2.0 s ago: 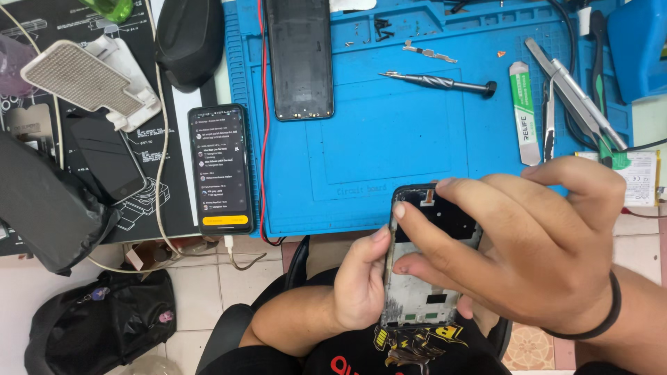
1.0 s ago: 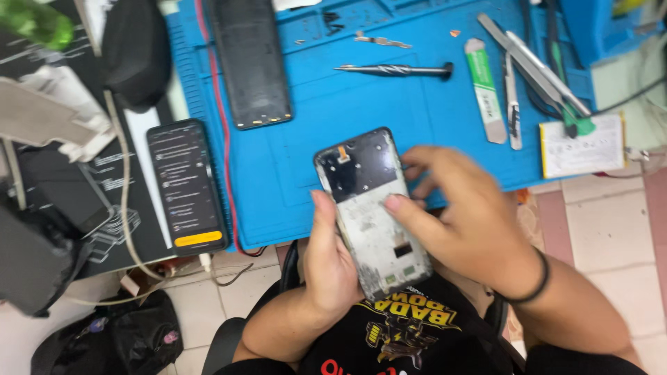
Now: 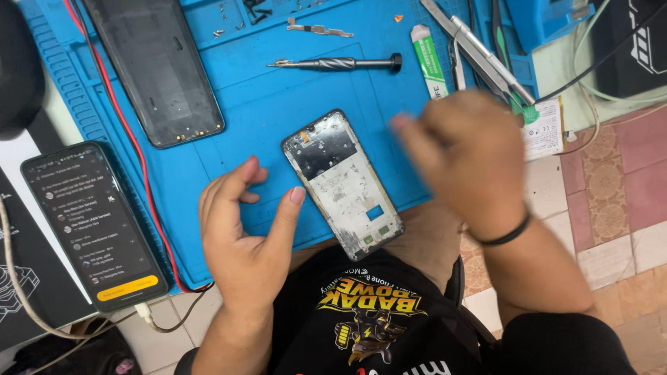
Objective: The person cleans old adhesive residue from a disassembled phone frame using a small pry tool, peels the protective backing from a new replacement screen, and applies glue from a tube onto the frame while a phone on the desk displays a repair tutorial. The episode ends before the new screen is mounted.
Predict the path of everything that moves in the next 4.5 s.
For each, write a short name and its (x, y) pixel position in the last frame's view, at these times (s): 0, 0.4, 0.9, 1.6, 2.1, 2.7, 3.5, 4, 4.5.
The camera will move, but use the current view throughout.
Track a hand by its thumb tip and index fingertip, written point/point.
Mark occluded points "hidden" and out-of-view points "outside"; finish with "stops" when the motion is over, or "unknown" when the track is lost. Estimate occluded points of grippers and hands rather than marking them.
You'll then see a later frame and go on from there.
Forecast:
silver craft knife with round handle: (492, 59) (492, 59) (477, 39) (312, 141) (352, 163) (354, 161) (363, 171) (383, 193) (400, 219)
left hand: (298, 195)/(256, 164) (296, 192)/(269, 197) (303, 193)/(205, 142) (299, 179)/(192, 119) (296, 186)/(194, 120) (295, 191)/(192, 136) (313, 209)/(207, 141) (329, 234)/(264, 152) (349, 290)/(314, 182)
right hand: (397, 121)/(427, 135) (499, 57)/(495, 48) (506, 59)/(490, 38) (293, 144)/(290, 124) (283, 146)/(306, 157) (281, 153)/(306, 162) (297, 173)/(318, 178) (316, 198)/(340, 205) (338, 230)/(356, 235)

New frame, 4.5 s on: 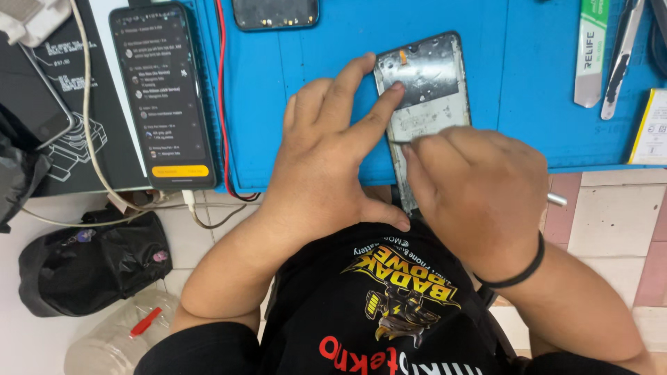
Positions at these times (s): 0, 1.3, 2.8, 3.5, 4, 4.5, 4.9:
silver craft knife with round handle: (479, 172) (568, 188) (519, 159) (525, 135) (576, 161) (602, 184) (618, 198)
left hand: (397, 229)/(402, 93) (416, 244)/(416, 119) (430, 236)/(400, 107) (423, 246)/(396, 125) (413, 235)/(415, 182) (434, 240)/(443, 214) (466, 228)/(498, 191)
right hand: (410, 157)/(429, 166) (518, 188)/(541, 185) (448, 155)/(460, 156) (477, 133)/(488, 130) (528, 144)/(539, 139) (555, 169)/(570, 161) (564, 182)/(582, 174)

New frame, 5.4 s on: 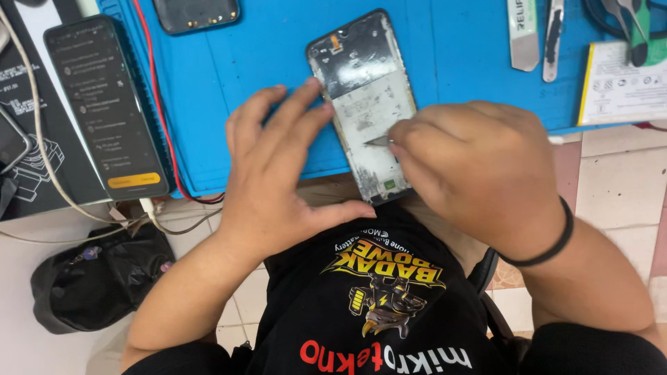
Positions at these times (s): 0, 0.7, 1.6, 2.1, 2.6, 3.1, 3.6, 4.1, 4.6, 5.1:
silver craft knife with round handle: (464, 141) (442, 124) (426, 124) (435, 132) (437, 118) (465, 63) stops
left hand: (372, 212)/(329, 109) (366, 207)/(324, 111) (350, 173)/(336, 122) (321, 96)/(315, 90) (263, 118)/(247, 99) (315, 182)/(319, 166) (315, 310)/(323, 294) (196, 265)/(199, 249) (174, 252)/(178, 243) (323, 259)/(329, 250)
right hand: (398, 147)/(406, 141) (365, 136)/(367, 128) (358, 120)/(366, 119) (367, 129)/(377, 128) (381, 116)/(389, 115) (381, 162)/(387, 121) (396, 271)/(382, 240) (347, 281)/(339, 260) (335, 265)/(335, 246) (328, 272)/(327, 255)

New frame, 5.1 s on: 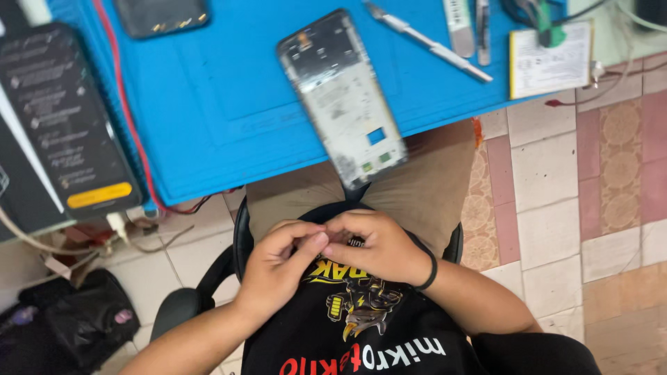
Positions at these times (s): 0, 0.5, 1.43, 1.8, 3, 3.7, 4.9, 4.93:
bare phone frame, silver and black: (342, 99) (342, 99) (342, 99) (342, 99) (342, 96) (342, 109) (307, 98) (323, 93)
left hand: (319, 242)/(322, 234) (339, 194)/(359, 199) (361, 192)/(360, 189) (375, 278)/(348, 257) (338, 179)/(253, 86) (295, 183)/(251, 192) (291, 183)/(275, 142) (294, 185)/(280, 144)
right hand: (327, 251)/(323, 237) (362, 207)/(359, 203) (398, 100)/(392, 95) (421, 161)/(429, 163) (319, 162)/(309, 97) (335, 169)/(353, 57) (324, 84)/(267, 56) (345, 64)/(295, 34)

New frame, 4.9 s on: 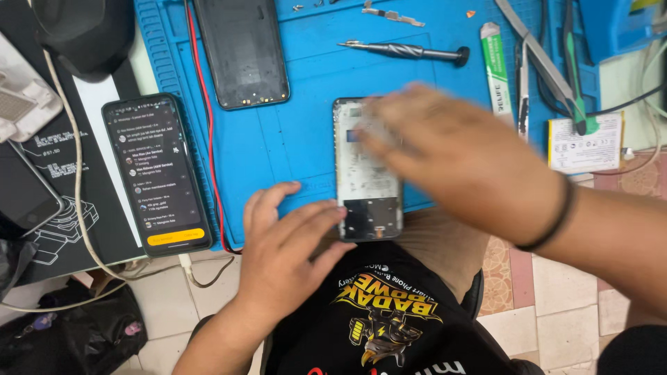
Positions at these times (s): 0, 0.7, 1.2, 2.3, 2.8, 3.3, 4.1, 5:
silver craft knife with round handle: (474, 128) (417, 138) (422, 133) (413, 130) (415, 138) (429, 130) (452, 136) (568, 210)
left hand: (347, 244)/(341, 211) (373, 186)/(301, 103) (371, 187)/(306, 99) (375, 183)/(353, 137) (359, 157)/(345, 132) (357, 186)/(355, 176) (377, 272)/(376, 266) (436, 149)/(425, 135)
right hand: (411, 155)/(373, 132) (403, 140)/(405, 126) (364, 130)/(378, 128) (369, 140)/(382, 133) (374, 149)/(387, 141) (365, 137)/(382, 132) (431, 138)/(440, 135) (584, 219)/(586, 220)

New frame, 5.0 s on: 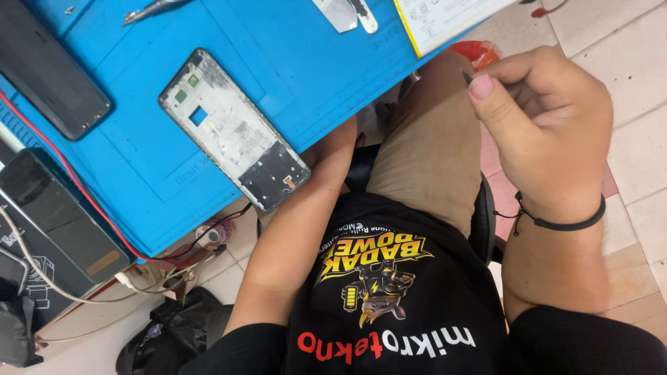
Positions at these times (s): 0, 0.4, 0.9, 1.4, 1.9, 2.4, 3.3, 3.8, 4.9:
silver craft knife with round handle: (471, 80) (380, 107) (251, 105) (233, 115) (256, 114) (282, 193) (484, 148) (418, 108) (244, 25)
left hand: (346, 71)/(331, 60) (381, 158)/(374, 156) (270, 208)/(88, 126) (276, 211)/(125, 127) (281, 209)/(134, 126) (253, 237)/(227, 221) (345, 59)/(318, 25) (365, 126)/(350, 123) (310, 146)/(317, 111)
right hand: (477, 86)/(488, 84) (368, 113)/(382, 98) (216, 130)/(228, 129) (216, 148)/(224, 148) (234, 157)/(242, 151) (279, 207)/(285, 198) (493, 151)/(495, 145) (423, 128)/(428, 84) (234, 127)/(176, 145)

